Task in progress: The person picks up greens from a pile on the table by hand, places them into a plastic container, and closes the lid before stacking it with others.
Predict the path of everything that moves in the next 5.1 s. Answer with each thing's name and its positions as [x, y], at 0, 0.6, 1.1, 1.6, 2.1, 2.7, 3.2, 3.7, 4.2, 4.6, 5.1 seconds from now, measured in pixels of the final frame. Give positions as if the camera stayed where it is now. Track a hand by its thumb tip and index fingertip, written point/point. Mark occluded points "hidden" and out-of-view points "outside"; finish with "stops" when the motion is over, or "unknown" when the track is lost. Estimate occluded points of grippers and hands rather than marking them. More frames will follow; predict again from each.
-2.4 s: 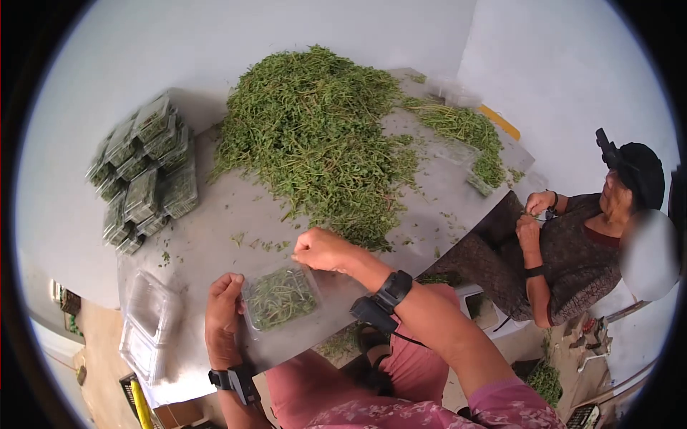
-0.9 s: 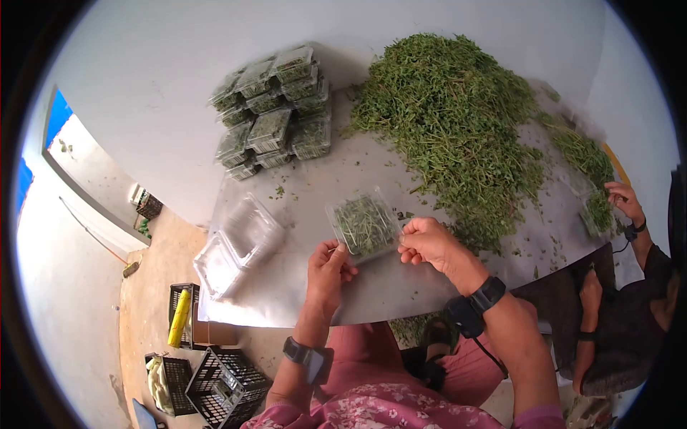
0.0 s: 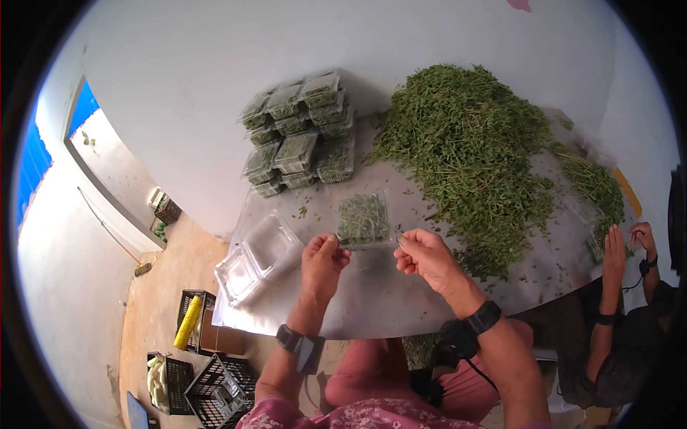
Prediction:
clear plastic clamshell filled with greens: [364, 219] [266, 153] [339, 164] [353, 166] [358, 202] [340, 193] [331, 152] [330, 146] stops
left hand: [331, 235]/[334, 238] [234, 179]/[242, 179] [315, 171]/[316, 173] [323, 179]/[324, 180] [331, 219]/[335, 222] [320, 217]/[326, 214] [346, 228]/[347, 224] [353, 230]/[353, 229] [355, 231]/[356, 231] stops
right hand: [401, 241]/[399, 244] [413, 237]/[409, 241] [418, 238]/[414, 241] [420, 225]/[416, 228] [387, 214]/[390, 222] [373, 200]/[373, 200] [352, 158]/[352, 158] [345, 148]/[348, 148] [346, 156]/[352, 158] [334, 208]/[338, 207] [267, 272]/[262, 260]

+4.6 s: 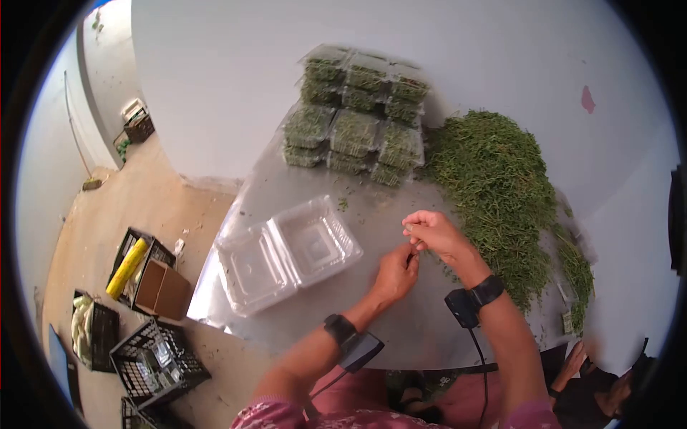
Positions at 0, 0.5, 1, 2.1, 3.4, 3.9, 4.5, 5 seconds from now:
empty clear plastic clamshell: [288, 253] [288, 253] [282, 254] [279, 259] [273, 263] [304, 230] [301, 248] [299, 246]
right hand: [407, 224]/[406, 223] [322, 284]/[317, 265] [264, 313]/[260, 302] [249, 320]/[250, 310] [249, 302]/[220, 271] [326, 267]/[326, 218] [299, 281]/[297, 269] [302, 271]/[308, 258]

